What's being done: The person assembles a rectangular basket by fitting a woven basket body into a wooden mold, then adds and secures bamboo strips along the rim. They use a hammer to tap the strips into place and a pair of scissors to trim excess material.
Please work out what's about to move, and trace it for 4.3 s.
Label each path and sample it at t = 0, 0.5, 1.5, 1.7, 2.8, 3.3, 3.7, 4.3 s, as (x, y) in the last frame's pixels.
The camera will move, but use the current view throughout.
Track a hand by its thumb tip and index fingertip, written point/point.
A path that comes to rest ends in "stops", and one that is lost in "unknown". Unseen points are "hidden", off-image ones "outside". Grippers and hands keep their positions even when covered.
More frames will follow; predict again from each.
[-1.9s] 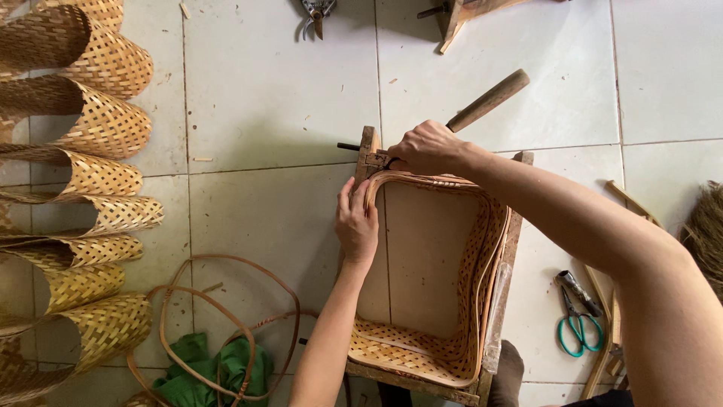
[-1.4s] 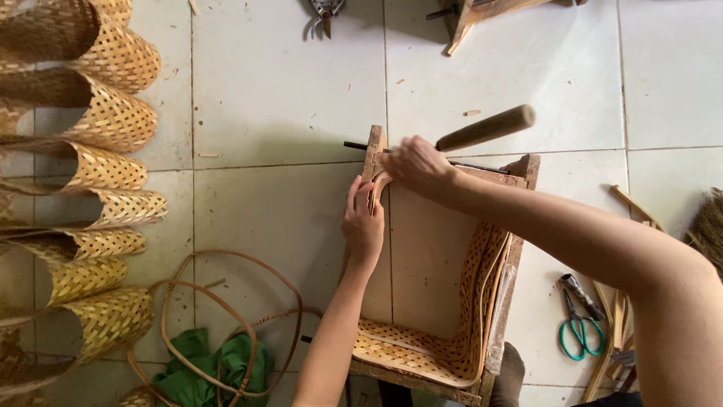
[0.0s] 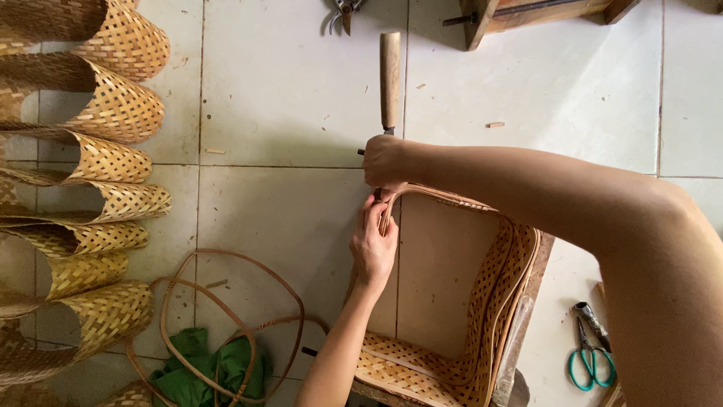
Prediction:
wooden mold with woven basket: (446, 292) (447, 301) (444, 298) (445, 299) (427, 292) (423, 236) (461, 245) (483, 300)
wooden-handled metal tool: (389, 99) (413, 115) (501, 114) (497, 112) outside stops
left hand: (389, 217)/(381, 206) (388, 216)/(381, 208) (393, 197)/(390, 195) (392, 198)/(390, 195) (443, 198)/(440, 163) (395, 149)/(373, 135) (351, 225)/(334, 211) (374, 347)/(370, 344)
right hand: (387, 197)/(399, 178) (395, 178)/(400, 169) (409, 177)/(427, 169) (409, 183)/(416, 174) outside/(489, 370) (531, 344)/(551, 321) (612, 218)/(616, 198) (460, 369)/(455, 355)

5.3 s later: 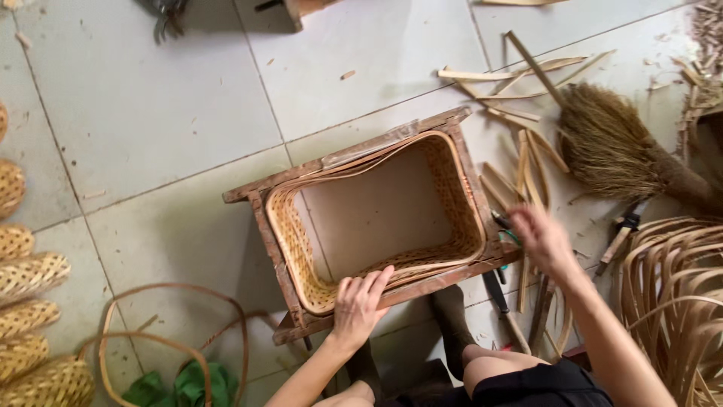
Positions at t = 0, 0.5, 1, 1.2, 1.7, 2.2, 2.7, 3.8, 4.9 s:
wooden mold with woven basket: (375, 223) (327, 197) (319, 202) (322, 203) (357, 254) (369, 254) (362, 272) stops
bamboo strip: hidden hidden hidden hidden (615, 333) hidden hidden hidden (373, 227)
left hand: (388, 306)/(388, 264) (333, 296)/(350, 246) (386, 294)/(388, 255) (384, 297)/(383, 265) (412, 353)/(405, 315) (459, 308)/(446, 282) (447, 269)/(444, 252) (423, 251)/(426, 256) (427, 233)/(418, 240)
right hand: (511, 221)/(507, 216) (464, 274)/(459, 260) (514, 283)/(526, 276) (513, 293)/(523, 287) (610, 317)/(618, 300) (625, 185)/(622, 179) (305, 186)/(330, 182) (318, 197)/(313, 187) (419, 183)/(408, 164)

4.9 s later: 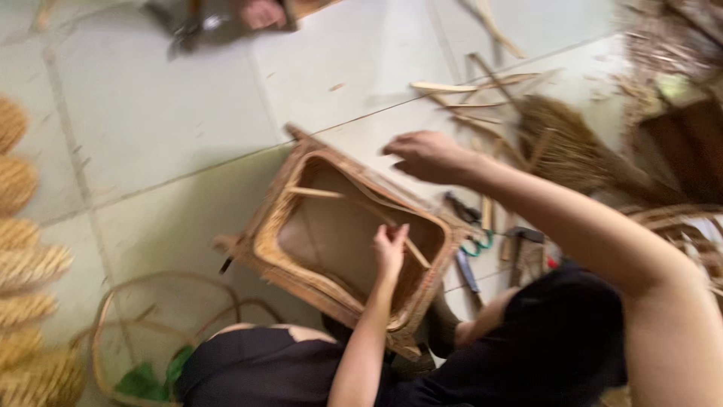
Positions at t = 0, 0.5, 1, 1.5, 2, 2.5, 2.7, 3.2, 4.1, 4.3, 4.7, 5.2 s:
wooden mold with woven basket: (348, 243) (348, 243) (348, 243) (348, 243) (348, 243) (348, 243) (348, 243) (348, 243) (350, 197) (345, 185) (341, 189) (351, 218)
bamboo strip: (359, 206) (364, 213) (390, 225) (305, 204) (296, 204) (290, 204) (288, 204) (298, 201) (364, 183) stops
bamboo strip: (538, 155) (525, 185) (535, 184) (404, 271) (302, 199) (371, 151) stops
left hand: (409, 218)/(401, 227) (409, 295)/(402, 282) (411, 295)/(406, 286) (418, 269)/(417, 259) (410, 271)/(407, 261) (400, 254)/(396, 252) (399, 255)/(394, 249) (402, 243)/(400, 239) (75, 295)/(64, 275) (286, 254)/(275, 235) (353, 259)/(344, 226) (385, 285)/(378, 251)
right hand: (399, 169)/(389, 153) (513, 191)/(529, 177) (556, 97)/(547, 97) (308, 195)/(321, 191) (307, 208)/(318, 205) (307, 207)/(306, 197) (305, 212)/(304, 203) (321, 212)/(303, 192) (425, 262)/(401, 243) (429, 228)/(411, 206) (466, 200)/(461, 189) (486, 211)/(488, 208)

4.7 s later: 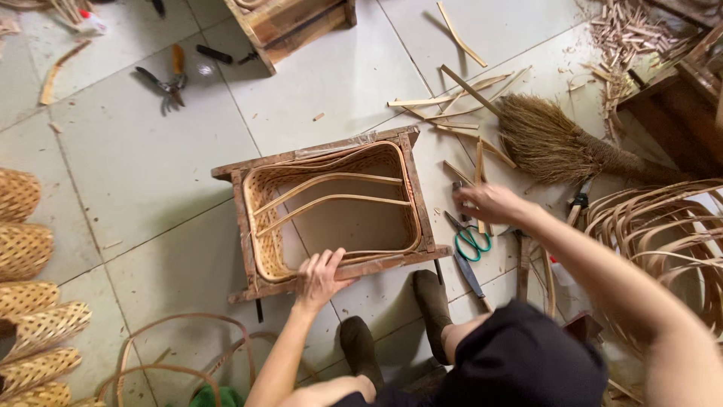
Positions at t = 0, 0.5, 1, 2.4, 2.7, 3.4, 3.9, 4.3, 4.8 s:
wooden mold with woven basket: (332, 213) (347, 238) (350, 235) (349, 239) (352, 234) stops
green-handled scissors: (469, 240) (469, 240) (469, 240) (469, 240) (463, 231) (418, 173) (393, 158) (393, 161) (379, 163)
short bamboo strip: (480, 181) (478, 195) (481, 194) (507, 220) (484, 220) stops
left hand: (354, 279)/(341, 248) (389, 300)/(376, 268) (393, 299)/(382, 269) (333, 199)/(333, 194) (332, 205)/(335, 196) (333, 222)/(341, 199) (336, 220)/(342, 203) (338, 218)/(341, 202) (338, 224)/(340, 204)
right hand: (457, 207)/(451, 196) (481, 213)/(483, 210) (488, 216)/(494, 219) (528, 165)/(543, 171) (466, 232)/(469, 227) (425, 182)/(429, 161) (399, 172)/(389, 147) (382, 176)/(382, 156) (377, 180)/(370, 157)

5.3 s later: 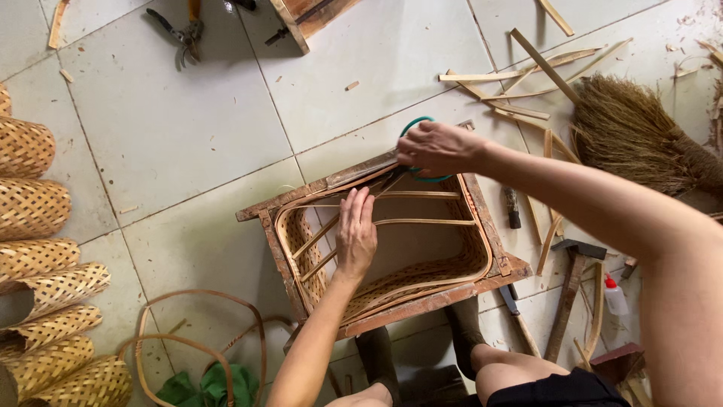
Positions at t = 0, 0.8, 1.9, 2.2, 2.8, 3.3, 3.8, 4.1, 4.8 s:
green-handled scissors: (411, 164) (408, 170) (399, 178) (400, 173) (397, 173) (395, 175) (388, 178) (385, 178) (375, 183)
left hand: (364, 216)/(369, 194) (367, 220)/(370, 195) (373, 224)/(371, 201) (375, 222)/(373, 203) (376, 224)/(375, 204) (376, 225)/(374, 206) (378, 227)/(373, 205) stops
right hand: (413, 173)/(408, 149) (403, 182)/(398, 157) (395, 181)/(382, 157) (395, 183)/(394, 155) (398, 188)/(388, 158) (384, 170)/(389, 161) (375, 173)/(379, 165) (377, 186)/(377, 165) (366, 182)/(368, 171)

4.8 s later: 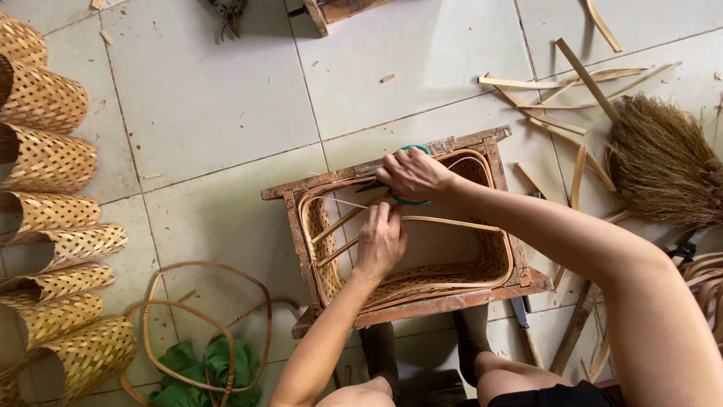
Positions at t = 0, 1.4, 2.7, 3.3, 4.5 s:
green-handled scissors: (398, 182) (546, 157) (554, 186) stops
short bamboo strip: (560, 272) (560, 272) (560, 272) (588, 257) (477, 254)
left hand: (400, 230)/(396, 205) (394, 185)/(393, 184) (438, 297)/(429, 279) (433, 326)/(431, 292) (432, 326)/(434, 300)
right hand: (389, 180)/(393, 169) (536, 147)/(558, 144) (603, 161)/(605, 164) (604, 220)/(626, 209) (454, 169)/(450, 174)

